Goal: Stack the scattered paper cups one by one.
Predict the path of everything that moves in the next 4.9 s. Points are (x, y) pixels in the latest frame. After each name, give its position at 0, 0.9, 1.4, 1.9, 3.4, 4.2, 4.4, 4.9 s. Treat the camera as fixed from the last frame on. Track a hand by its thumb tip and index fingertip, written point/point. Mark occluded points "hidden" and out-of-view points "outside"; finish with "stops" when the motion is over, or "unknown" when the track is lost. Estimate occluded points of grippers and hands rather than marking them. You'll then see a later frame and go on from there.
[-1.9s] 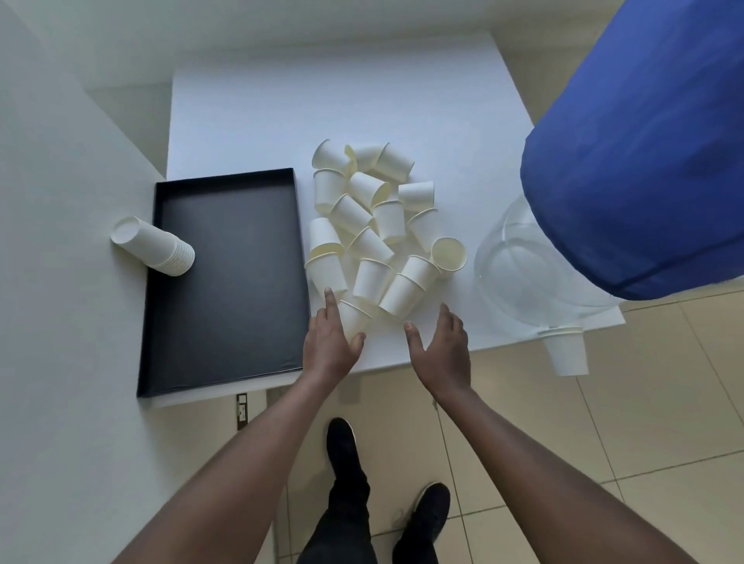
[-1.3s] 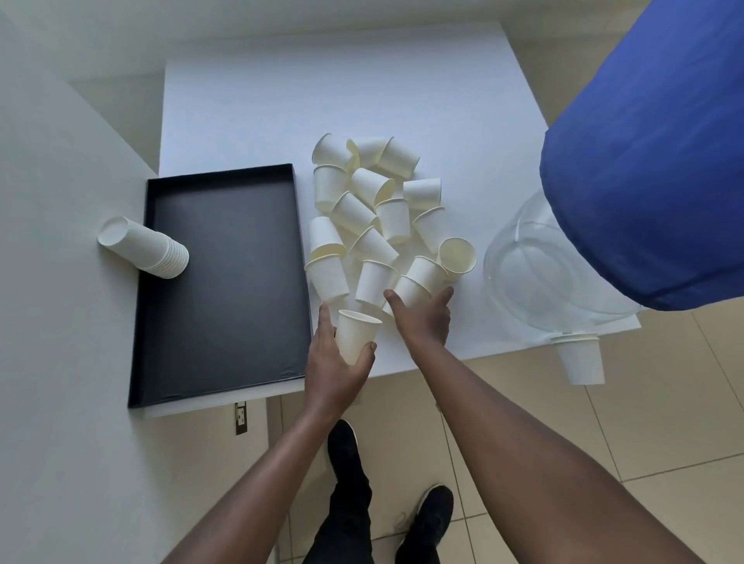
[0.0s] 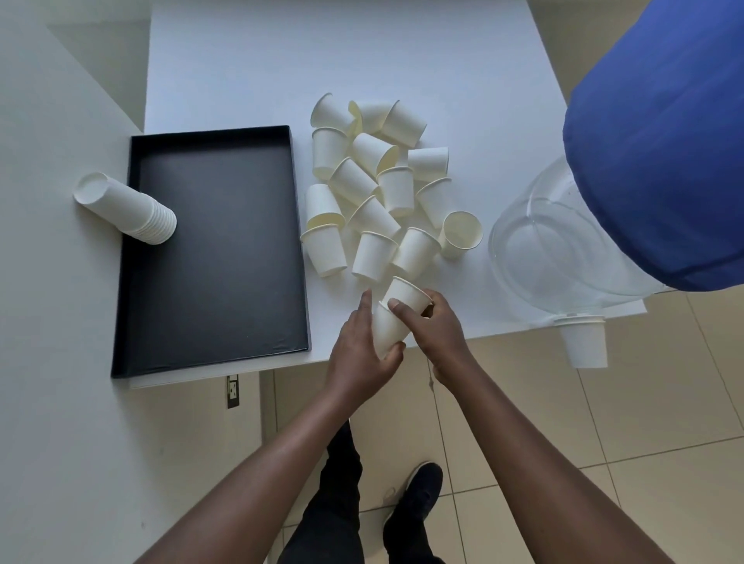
white paper cup: (387, 330) (374, 319) (380, 317) (384, 320) (344, 300) (345, 306) (341, 295) (301, 304)
white paper cup: (406, 299) (379, 302) hidden hidden hidden hidden hidden hidden
white paper cup: (415, 251) (404, 248) (393, 273) (390, 290) hidden hidden hidden hidden
white paper cup: (460, 234) (460, 234) (460, 234) (460, 234) (335, 263) hidden hidden hidden
white paper cup: (373, 256) (373, 256) (373, 256) (373, 256) (361, 248) (358, 254) (344, 262) (304, 277)
left hand: (400, 342)/(363, 289) (389, 330)/(352, 277) (396, 325)/(355, 274) (405, 323)/(369, 268) (364, 303)/(316, 247) (366, 311)/(313, 258) (363, 295)/(306, 242) (325, 303)/(281, 266)
right hand: (394, 300)/(410, 292) (407, 248)/(424, 238) (412, 264)/(419, 276) (404, 299)/(400, 262) (360, 237)/(365, 228) (366, 242)/(377, 246) (349, 264)/(358, 266) (312, 249)/(324, 217)

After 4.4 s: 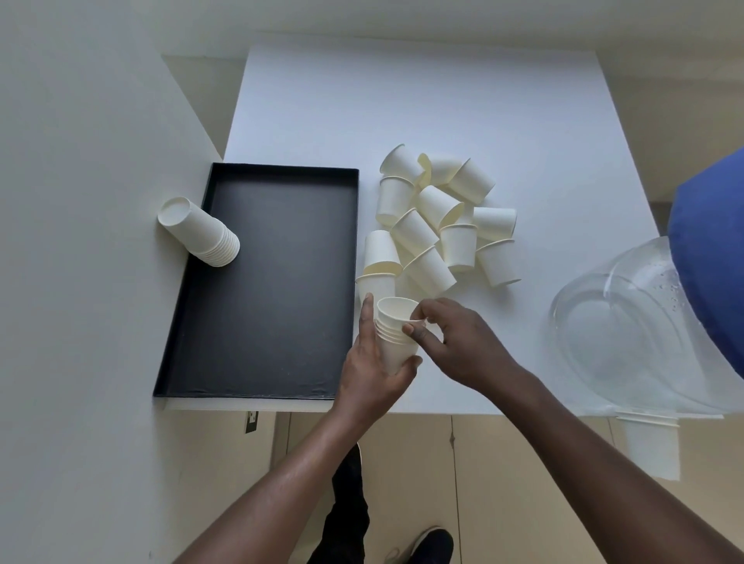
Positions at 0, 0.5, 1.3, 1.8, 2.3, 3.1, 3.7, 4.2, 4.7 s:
white paper cup: (395, 354) (353, 356) (368, 335) (379, 324) (393, 327) (415, 315) (421, 323) (432, 319) (407, 310)
white paper cup: (398, 314) (354, 323) hidden hidden hidden hidden hidden hidden hidden
white paper cup: (377, 288) (375, 290) (383, 276) (385, 292) (398, 297) hidden hidden hidden hidden
white paper cup: (430, 271) (430, 271) (430, 271) (430, 271) (441, 256) (420, 277) (425, 284) hidden hidden
white paper cup: (459, 247) (459, 247) (459, 247) (459, 247) (459, 247) (456, 243) (458, 260) (428, 273) (399, 272)
left hand: (416, 356)/(366, 292) (376, 358)/(337, 312) (389, 338)/(350, 273) (400, 332)/(371, 272) (414, 336)/(381, 270) (435, 322)/(405, 259) (439, 330)/(407, 264) (452, 325)/(402, 247) (426, 305)/(392, 261)
right hand: (408, 323)/(416, 325) (368, 298)/(383, 266) (372, 288)/(392, 253) (417, 267)/(418, 246) (424, 260)/(452, 238) (452, 238)/(465, 222) (462, 248)/(475, 252) (438, 268)/(454, 279) (428, 256)/(422, 238)

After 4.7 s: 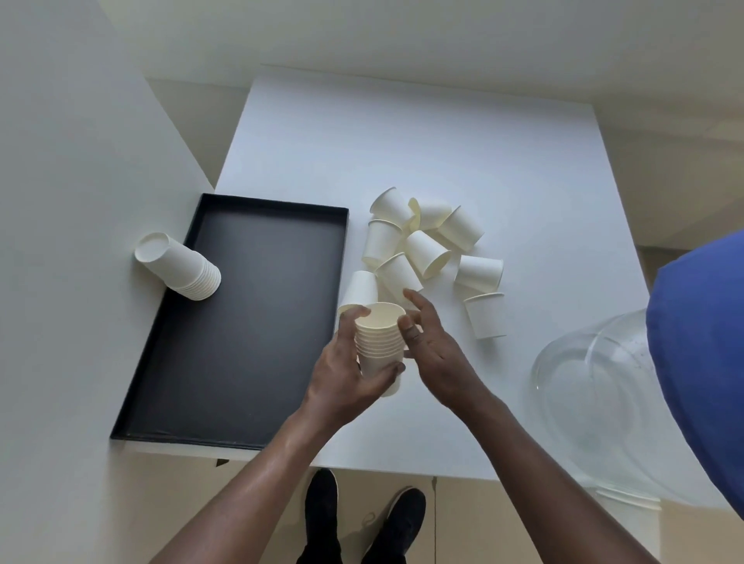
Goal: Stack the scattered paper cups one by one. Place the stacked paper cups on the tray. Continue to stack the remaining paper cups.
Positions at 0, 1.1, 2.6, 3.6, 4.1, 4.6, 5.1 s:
white paper cup: (380, 366) (180, 337) (168, 304) (160, 309) stops
white paper cup: (359, 291) (359, 291) (359, 291) (369, 301) (366, 317) (384, 322) (378, 331)
white paper cup: (486, 315) (486, 315) (486, 315) (486, 315) (478, 320) (424, 302) (381, 313)
left hand: (400, 364)/(368, 314) (198, 347)/(161, 350) (196, 313)/(142, 297) (377, 320)/(368, 257) (364, 314)/(364, 285) (385, 324)/(368, 288) (391, 343)/(362, 277)
right hand: (401, 318)/(401, 292) (311, 347)/(326, 331) (258, 362)/(266, 333) (469, 319)/(516, 296) (465, 324)/(499, 296) (413, 312)/(441, 293) (391, 344)/(390, 317)

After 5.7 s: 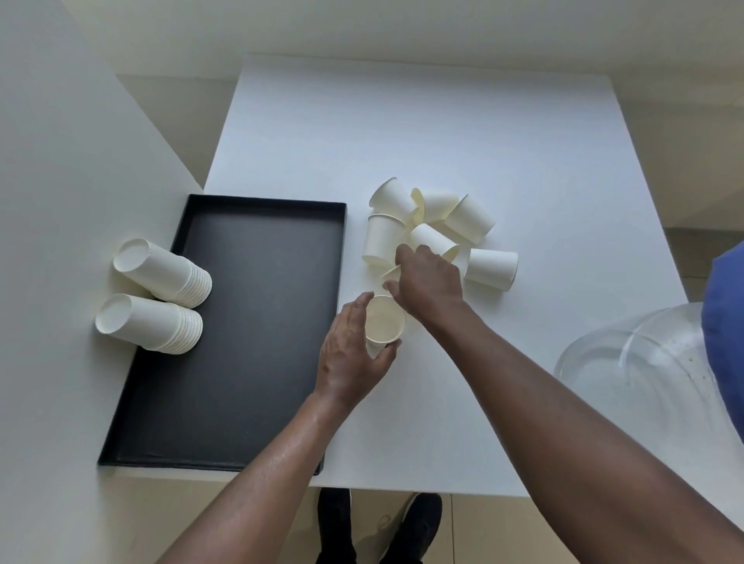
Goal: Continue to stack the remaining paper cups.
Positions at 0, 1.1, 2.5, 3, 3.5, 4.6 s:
white paper cup: (379, 338) (380, 333) (388, 322) (391, 324) (387, 328) (380, 336)
white paper cup: (394, 279) (386, 310) hidden hidden hidden hidden
white paper cup: (492, 269) (492, 269) (393, 296) (399, 301) hidden hidden
white paper cup: (434, 243) (434, 243) (434, 243) (432, 246) (417, 271) (386, 311)
white paper cup: (384, 238) (384, 238) (384, 238) (384, 238) (384, 238) (371, 220)
left hand: (394, 343)/(367, 296) (391, 335)/(375, 283) (400, 319)/(377, 262) (405, 326)/(387, 274) (405, 330)/(374, 269) (395, 337)/(377, 281)
right hand: (387, 277)/(404, 259) (370, 336)/(387, 316) (389, 318)/(398, 319) (441, 243)/(439, 260) (439, 289)/(437, 285) (355, 225)/(379, 193)

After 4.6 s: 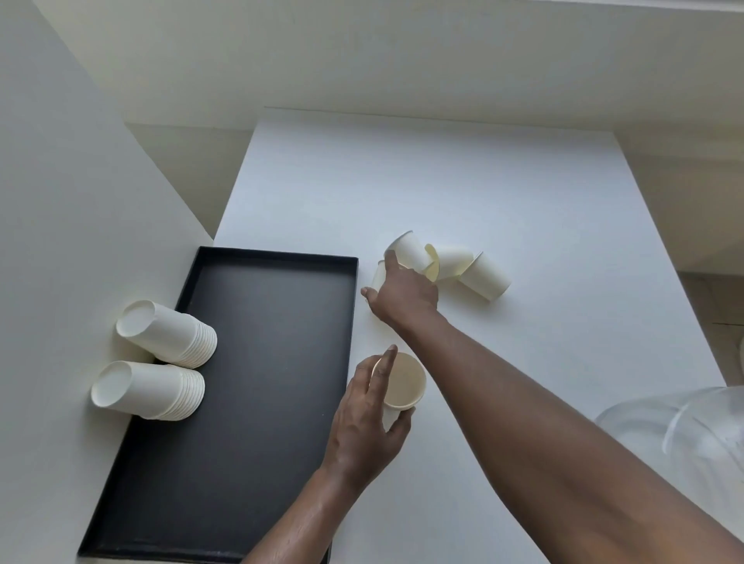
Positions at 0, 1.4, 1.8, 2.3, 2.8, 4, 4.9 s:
white paper cup: (393, 407) (403, 402) (407, 409) (410, 412) (412, 416) (390, 374) (390, 370)
white paper cup: (382, 277) (412, 373) (417, 379) (420, 381) hidden hidden hidden
white paper cup: (485, 277) (485, 277) (474, 275) (470, 330) (422, 383) (400, 344) hidden
white paper cup: (408, 250) (408, 250) (408, 250) (408, 250) (408, 250) (405, 238) (401, 339)
left hand: (410, 409)/(390, 347) (418, 401)/(394, 340) (424, 411)/(403, 347) (430, 412)/(400, 347) (433, 411)/(396, 340) (406, 373)/(381, 313) (407, 367)/(384, 323)
right hand: (367, 283)/(392, 251) (414, 376)/(427, 349) (462, 289)/(481, 246) (458, 346)/(494, 301) (411, 408)/(435, 346) (396, 252)/(418, 216) (427, 309)/(443, 274)

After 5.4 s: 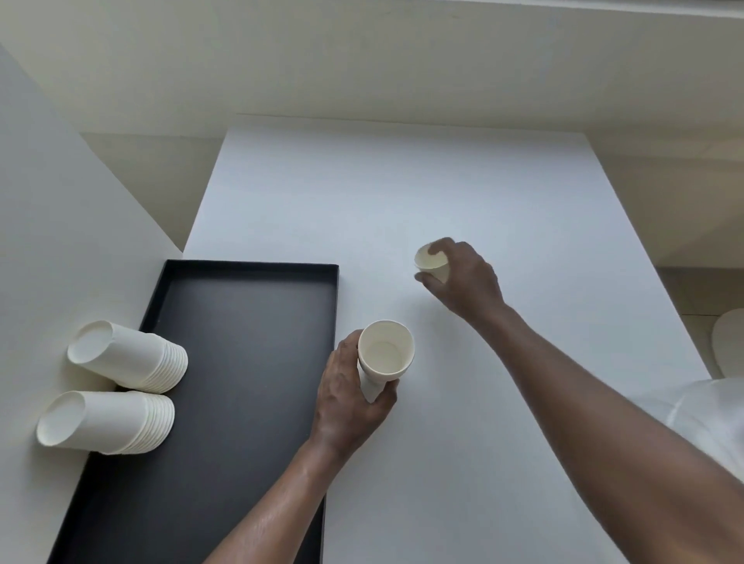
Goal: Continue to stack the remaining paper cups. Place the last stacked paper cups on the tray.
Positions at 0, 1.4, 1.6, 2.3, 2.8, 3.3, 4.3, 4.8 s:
white paper cup: (375, 381) (443, 476) (472, 506) (512, 544) (515, 553) outside (450, 495) (208, 505)
white paper cup: (434, 263) (469, 458) (509, 494) (559, 535) (562, 543) hidden hidden hidden
white paper cup: hidden outside outside outside outside (555, 531) (525, 523) (276, 515)
left hand: (390, 381)/(368, 334) (473, 482)/(449, 426) (498, 518)/(482, 454) (537, 560)/(524, 486) outside/(531, 495) outside/(528, 498) (491, 547)/(450, 475) (265, 528)/(239, 490)
right hand: (423, 275)/(434, 251) (478, 496)/(523, 444) (540, 540)/(563, 512) outside outside (528, 554)/(599, 496) (529, 497)/(473, 488) (278, 479)/(249, 511)

